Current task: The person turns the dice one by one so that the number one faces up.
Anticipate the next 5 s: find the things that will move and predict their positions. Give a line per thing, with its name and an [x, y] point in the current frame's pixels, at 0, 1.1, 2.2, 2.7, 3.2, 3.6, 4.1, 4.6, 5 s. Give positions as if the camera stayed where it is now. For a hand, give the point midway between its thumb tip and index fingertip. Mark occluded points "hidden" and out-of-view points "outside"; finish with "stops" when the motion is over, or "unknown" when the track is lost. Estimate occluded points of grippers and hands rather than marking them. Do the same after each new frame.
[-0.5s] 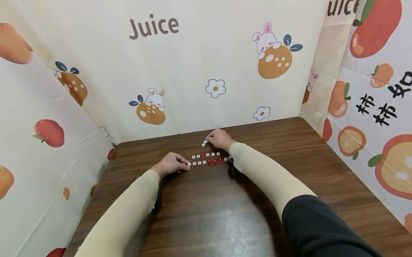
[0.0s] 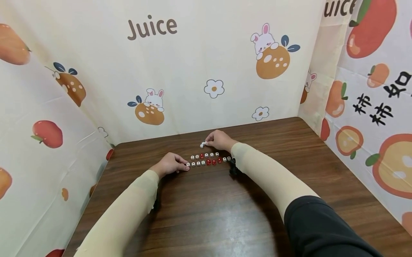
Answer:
small white die: [206, 143] [206, 143] [211, 145] [211, 146] [212, 143] [218, 144] [223, 150] stops
right hand: [205, 144] [206, 145] [211, 148] [210, 149] [211, 146] [218, 147] [223, 153] stops

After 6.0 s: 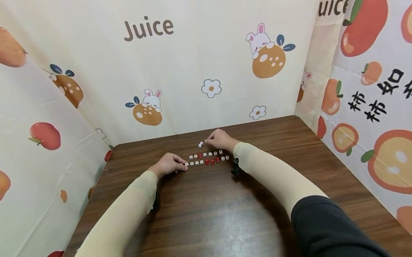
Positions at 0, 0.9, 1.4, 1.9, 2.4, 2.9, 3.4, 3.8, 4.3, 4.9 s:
small white die: [202, 143] [203, 144] [204, 144] [203, 144] [208, 140] [224, 144] [226, 150] stops
left hand: [187, 169] [187, 168] [187, 168] [187, 168] [186, 169] [187, 168] [187, 168] [187, 168] [187, 166] [191, 147]
right hand: [206, 143] [202, 145] [203, 146] [202, 146] [207, 142] [222, 146] [225, 153] stops

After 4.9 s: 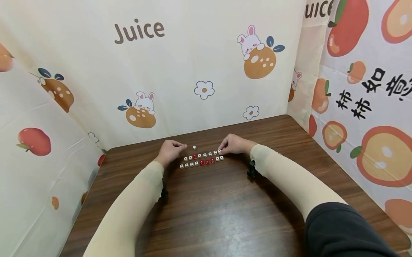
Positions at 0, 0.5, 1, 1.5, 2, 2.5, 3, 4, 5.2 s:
small white die: [194, 147] [194, 147] [194, 147] [193, 148] [192, 148] [193, 149] [193, 149] [183, 144] [180, 158]
left hand: [185, 148] [192, 144] [195, 146] [193, 149] [191, 151] [192, 150] [194, 151] [183, 147] [179, 162]

